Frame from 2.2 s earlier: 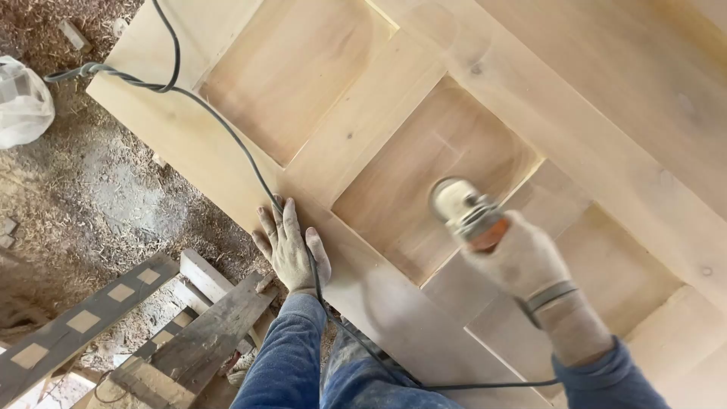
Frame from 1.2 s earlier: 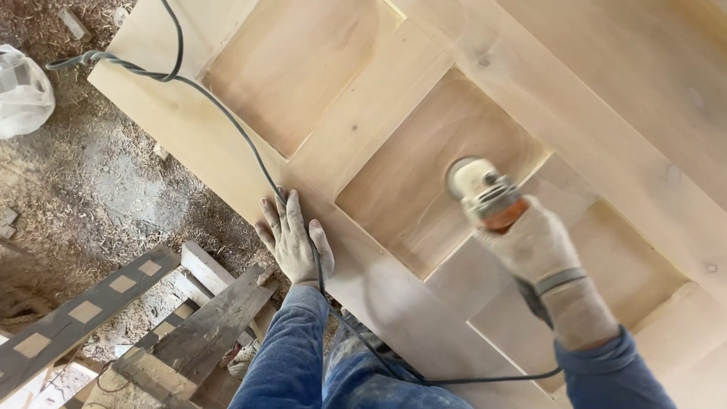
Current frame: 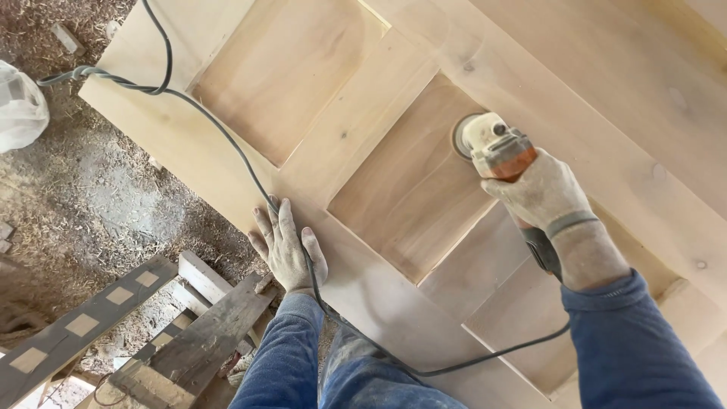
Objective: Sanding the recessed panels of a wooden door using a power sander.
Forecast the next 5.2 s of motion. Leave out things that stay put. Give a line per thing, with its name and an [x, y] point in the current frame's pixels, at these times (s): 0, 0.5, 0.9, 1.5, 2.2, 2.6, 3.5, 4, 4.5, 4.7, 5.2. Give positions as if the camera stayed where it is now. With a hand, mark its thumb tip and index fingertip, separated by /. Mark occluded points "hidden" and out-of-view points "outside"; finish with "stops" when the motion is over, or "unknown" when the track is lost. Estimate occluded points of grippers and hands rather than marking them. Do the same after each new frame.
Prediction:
orange and grey corded power sander: [505, 158] [410, 231] [489, 202] [385, 224] [483, 227] [482, 179] [452, 272] [509, 155] [519, 125] [480, 164] [425, 235]
left hand: [305, 228]/[283, 198] [304, 230]/[283, 199] [304, 231]/[280, 200] [305, 233]/[280, 200] [304, 234]/[280, 203] [305, 232]/[280, 202] [329, 213]/[304, 183] [345, 217]/[320, 189] [347, 223]/[321, 195] stops
right hand: [485, 185]/[506, 172] [413, 256]/[434, 229] [468, 223]/[490, 206] [385, 251]/[409, 222] [461, 248]/[490, 234] [459, 204]/[482, 186] [454, 293]/[469, 268] [506, 184]/[526, 165] [504, 157]/[527, 137] [472, 192]/[494, 167] [433, 259]/[449, 228]

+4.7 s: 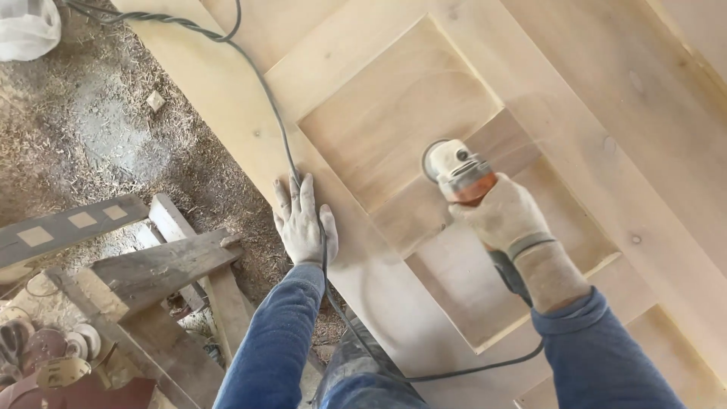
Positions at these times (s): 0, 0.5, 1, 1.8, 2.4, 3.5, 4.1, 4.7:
orange and grey corded power sander: [468, 184] [397, 239] [499, 173] [470, 182] [404, 242] [574, 154] [473, 225] [391, 280]
left hand: [324, 208]/[306, 175] [322, 209]/[305, 176] [322, 206]/[305, 175] [320, 207]/[304, 176] [319, 208]/[303, 174] [317, 204]/[300, 170] [316, 203]/[300, 170] [301, 218]/[296, 184]
right hand: [453, 210]/[480, 191] [398, 265]/[422, 238] [483, 199]/[502, 178] [454, 210]/[480, 193] [405, 268]/[428, 244] [545, 176]/[571, 179] [458, 248]/[486, 237] [396, 303]/[419, 281]

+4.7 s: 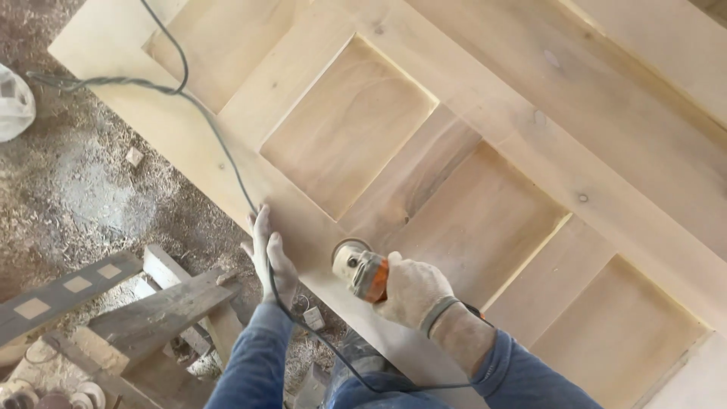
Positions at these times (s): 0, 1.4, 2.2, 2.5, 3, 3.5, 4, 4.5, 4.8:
orange and grey corded power sander: [370, 277] [420, 177] [420, 214] [496, 151] [612, 202] [482, 289] [440, 267] [456, 238] [500, 195]
left hand: [277, 236]/[267, 206] [356, 265]/[336, 230] [334, 255]/[316, 223] [382, 252]/[364, 217] [377, 250]/[363, 214] [352, 247]/[334, 215] [355, 252]/[327, 222] stops
right hand: [378, 298]/[397, 273] [412, 200]/[434, 189] [426, 242]/[443, 212] [481, 179]/[507, 169] [584, 217]/[600, 212] [476, 309]/[492, 281] [444, 287]/[461, 263] [458, 259]/[473, 240] [490, 223]/[512, 199]

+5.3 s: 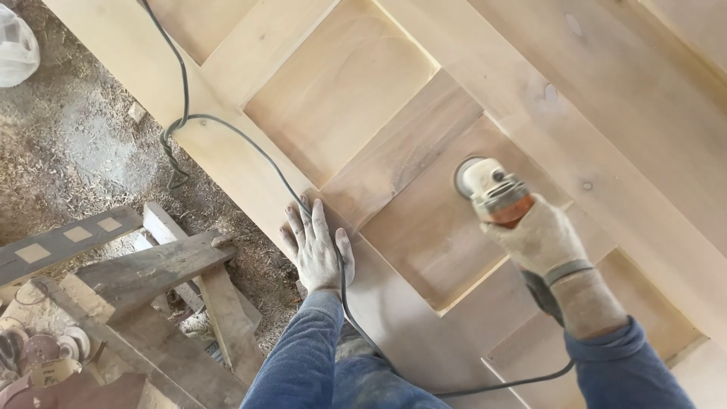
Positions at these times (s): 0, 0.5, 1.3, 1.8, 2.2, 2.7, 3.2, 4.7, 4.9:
orange and grey corded power sander: [504, 202] [416, 250] [454, 247] [436, 230] [518, 175] [488, 228] [462, 286] [476, 287] [452, 301]
right hand: [484, 226]/[509, 212] [414, 276]/[437, 256] [448, 270]/[469, 250] [428, 254]/[458, 232] [501, 202]/[526, 185] [471, 246]/[496, 233] [461, 307]/[484, 287] [467, 310]/[494, 297] [449, 324]/[474, 302]

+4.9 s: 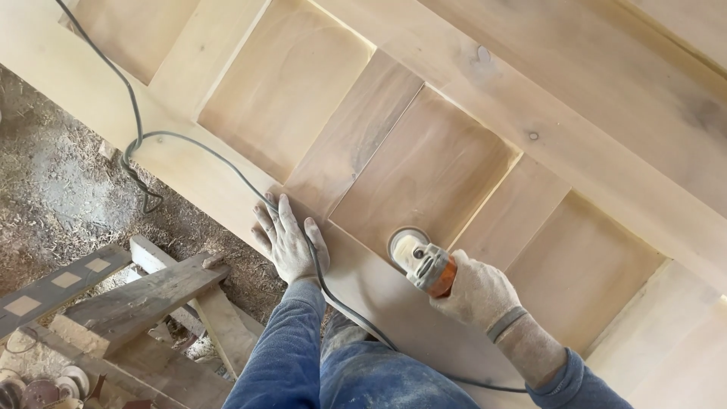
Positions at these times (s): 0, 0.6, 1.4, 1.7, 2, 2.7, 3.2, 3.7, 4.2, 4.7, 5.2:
orange and grey corded power sander: [432, 270] [495, 210] [436, 240] [489, 208] [505, 197] [480, 228] [433, 270] [424, 231] [446, 278] [411, 233] [440, 162]
right hand: [432, 292]/[453, 268] [479, 234]/[500, 217] [439, 262]/[461, 241] [472, 236]/[498, 224] [486, 220]/[511, 207] [455, 250]/[486, 240] [433, 294]/[452, 272] [417, 252]/[439, 230] [447, 298]/[460, 269] [408, 255]/[428, 228] [433, 193]/[457, 168]

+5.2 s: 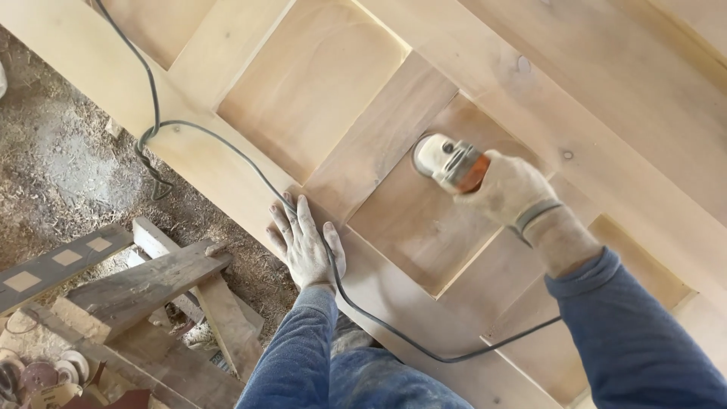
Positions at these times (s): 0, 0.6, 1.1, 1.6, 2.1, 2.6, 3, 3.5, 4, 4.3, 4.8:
orange and grey corded power sander: [462, 169] [488, 138] [527, 178] [454, 260] [507, 177] [418, 224] [479, 154] [516, 197] [430, 264] [491, 193] [516, 226]
right hand: [454, 201]/[479, 177] [476, 173]/[497, 151] [508, 204]/[528, 186] [451, 280]/[472, 260] [484, 203]/[506, 190] [417, 251]/[438, 225] [466, 185]/[494, 167] [498, 222]/[519, 202] [436, 284]/[454, 264] [473, 224]/[501, 207] [499, 245]/[522, 231]

